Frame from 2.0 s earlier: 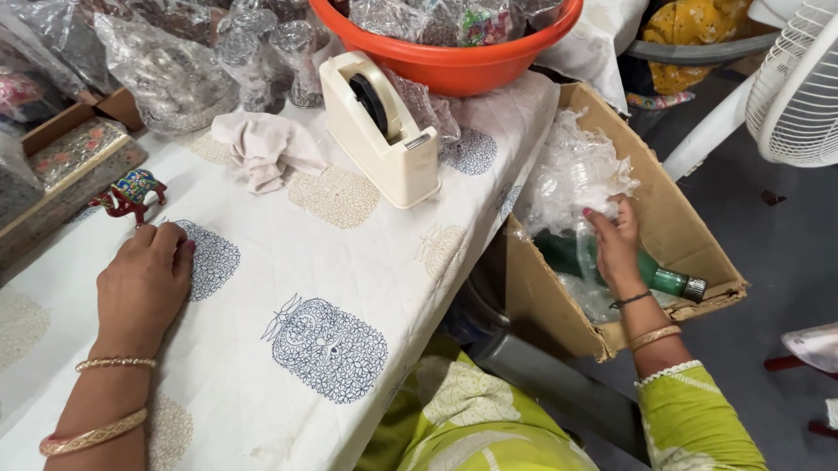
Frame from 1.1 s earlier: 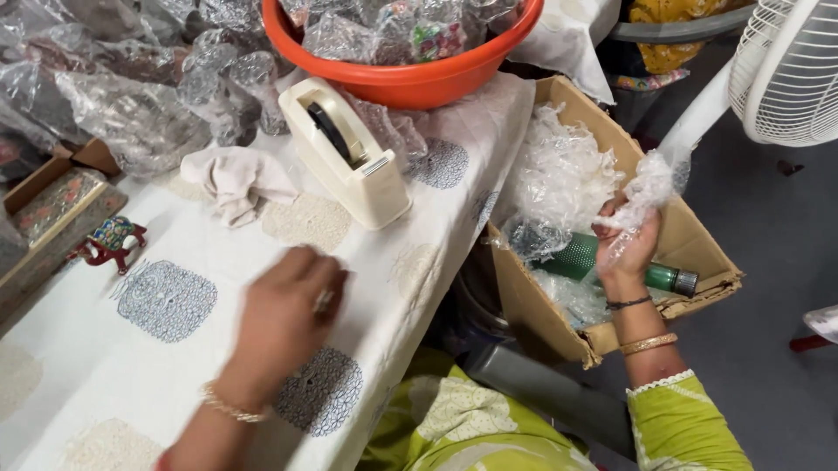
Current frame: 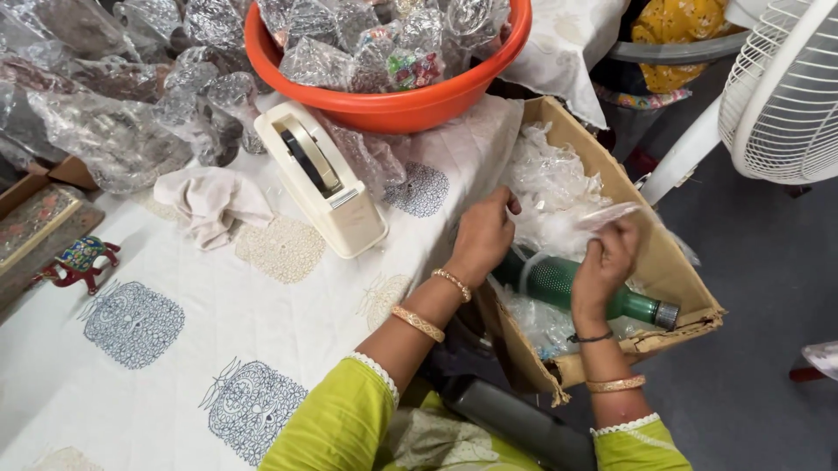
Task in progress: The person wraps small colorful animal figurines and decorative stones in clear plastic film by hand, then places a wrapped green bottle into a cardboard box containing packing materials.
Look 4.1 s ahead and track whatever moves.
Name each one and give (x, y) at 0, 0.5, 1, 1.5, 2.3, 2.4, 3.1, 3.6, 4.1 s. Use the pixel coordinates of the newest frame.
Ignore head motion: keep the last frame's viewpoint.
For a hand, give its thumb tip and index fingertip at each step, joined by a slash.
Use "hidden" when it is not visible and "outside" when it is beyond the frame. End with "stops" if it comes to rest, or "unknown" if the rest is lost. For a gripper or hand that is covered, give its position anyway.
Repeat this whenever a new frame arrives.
clear bubble wrap sheet: hidden hidden hidden (554, 211) (584, 187) (578, 184) (201, 284) (80, 302) (59, 317)
crumpled clear plastic strip: (596, 220) (523, 249) hidden hidden hidden hidden hidden hidden hidden
left hand: (501, 220)/(512, 207) (531, 322)/(535, 311) (440, 354)/(439, 330) (284, 386)/(296, 379) (276, 370)/(290, 365) (277, 367)/(291, 363) (147, 306)/(136, 266) (4, 315)/outside outside
right hand: (595, 238)/(594, 221) (527, 258)/(533, 234) (511, 306)/(494, 293) (544, 223)/(552, 213) (626, 183)/(626, 171) (615, 194)/(613, 183) (223, 241)/(211, 218) (116, 247)/(107, 246) (60, 262)/(65, 241)

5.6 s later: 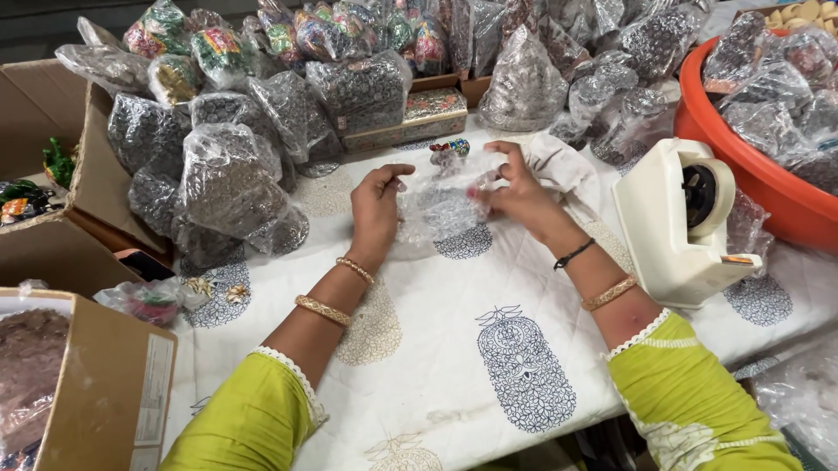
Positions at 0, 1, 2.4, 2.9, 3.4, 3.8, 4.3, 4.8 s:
small colorful elephant figurine: (450, 152) (450, 152) (487, 131) (461, 165) (458, 197) (460, 207) (442, 212) (447, 213)
clear bubble wrap sheet: (443, 204) (452, 204) (475, 206) (455, 215) (450, 221) (450, 221) (444, 223) (434, 219)
left hand: (394, 182)/(411, 172) (396, 195)/(401, 165) (452, 247)/(459, 206) (459, 248)/(434, 184) (457, 248)/(432, 163) (451, 249)/(438, 163) (454, 250)/(439, 163) (402, 185)/(401, 158)
right hand: (471, 190)/(489, 147) (502, 180)/(500, 174) (477, 139)/(491, 121) (457, 178)/(462, 159) (457, 219)/(464, 180) (477, 229)/(475, 196) (442, 228)/(452, 205) (457, 239)/(447, 195)

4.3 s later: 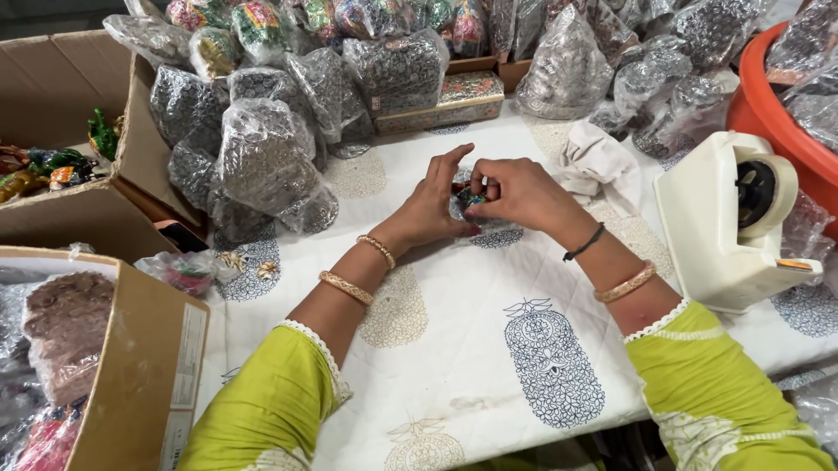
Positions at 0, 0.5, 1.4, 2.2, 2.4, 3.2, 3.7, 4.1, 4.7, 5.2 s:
clear bubble wrap sheet: (474, 209) (463, 205) (474, 202) (492, 196) (492, 197) (494, 199) (493, 201) (494, 204) stops
left hand: (481, 238)/(473, 147) (432, 168)/(433, 140) (440, 193)/(456, 159) (459, 198)/(468, 147) (447, 189)/(474, 149) (452, 191)/(461, 170) (468, 198)/(473, 162) (463, 195)/(464, 184) (464, 210)/(469, 204) (469, 229)/(462, 220)
right hand: (471, 215)/(483, 192) (485, 227)/(478, 182) (478, 221)/(505, 183) (498, 171)/(504, 161) (499, 201)/(502, 150) (489, 195)/(487, 162) (495, 178)/(494, 161) (506, 189)/(502, 181) (496, 210)/(499, 203) (493, 219)/(501, 206)

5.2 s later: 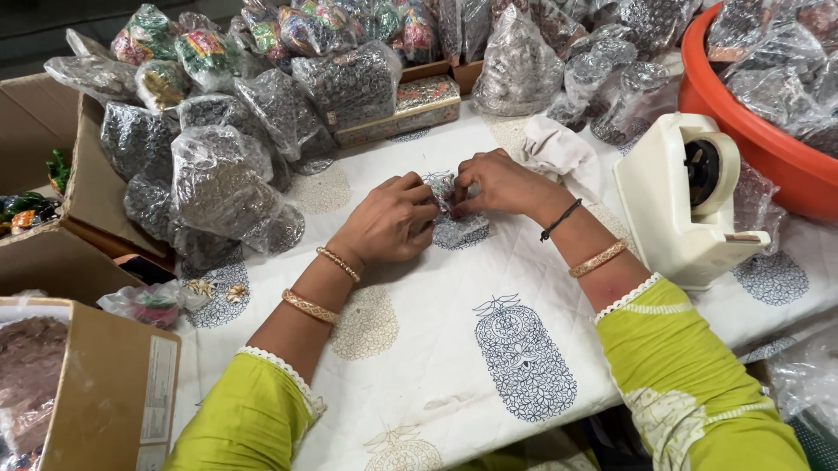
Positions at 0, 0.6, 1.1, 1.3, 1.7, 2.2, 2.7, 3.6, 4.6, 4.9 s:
left hand: (431, 232)/(424, 224) (439, 226)/(447, 212) (436, 226)/(449, 212) (434, 226)/(447, 211) (430, 226)/(449, 210) (430, 225)/(448, 211) (429, 226)/(451, 210) (433, 224)/(455, 211) (440, 219)/(452, 203) (440, 222)/(448, 210)
right hand: (456, 219)/(464, 206) (469, 182)/(467, 175) (472, 197)/(468, 180) (475, 212)/(463, 186) (483, 197)/(462, 189) (475, 188)/(461, 189) (458, 196)/(455, 175) (462, 163)/(465, 150) (456, 197)/(447, 178) (451, 207)/(448, 181)

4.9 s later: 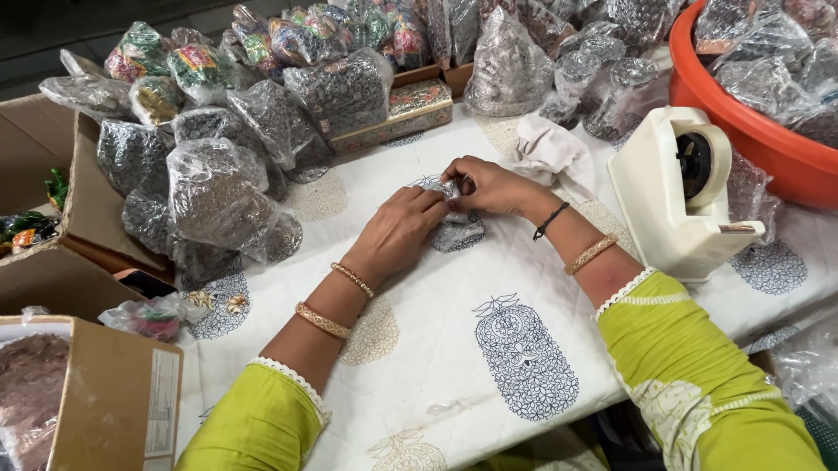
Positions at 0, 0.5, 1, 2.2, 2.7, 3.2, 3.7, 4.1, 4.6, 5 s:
small colorful elephant figurine: (448, 205) (435, 201) (429, 204) (424, 208) (430, 208) (435, 204) (428, 204) stops
clear bubble wrap sheet: (453, 208) (434, 205) (423, 208) (410, 215) (423, 216) (434, 209) (428, 213) (418, 216) (430, 203) (424, 209)
left hand: (436, 225)/(443, 214) (412, 208)/(419, 184) (399, 215)/(406, 201) (385, 232)/(410, 194) (414, 221)/(423, 218) (423, 214)/(428, 182) (419, 212)/(419, 202) (409, 232)/(419, 219) (411, 231)/(413, 222) (412, 229)/(419, 214)
right hand: (448, 210)/(444, 184) (449, 213)/(442, 176) (450, 213)/(429, 210) (434, 225)/(432, 212) (436, 224)/(434, 207) (444, 224)/(429, 186) (425, 216)/(433, 199) (421, 217)/(429, 192) (457, 224)/(447, 220) (431, 212)/(433, 196)

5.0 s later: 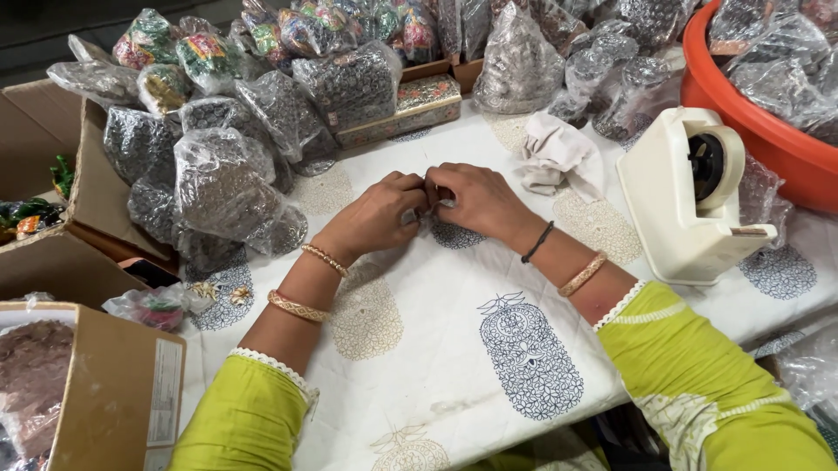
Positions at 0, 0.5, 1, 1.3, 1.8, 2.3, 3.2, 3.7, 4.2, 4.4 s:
right hand: (437, 209)/(439, 193) (431, 213)/(438, 189) (457, 209)/(451, 193) (445, 193)/(437, 177) (446, 206)/(439, 185) (438, 202)/(438, 188) (445, 198)/(444, 174) (456, 207)/(441, 184) (469, 158)/(469, 152) (451, 186)/(451, 176)

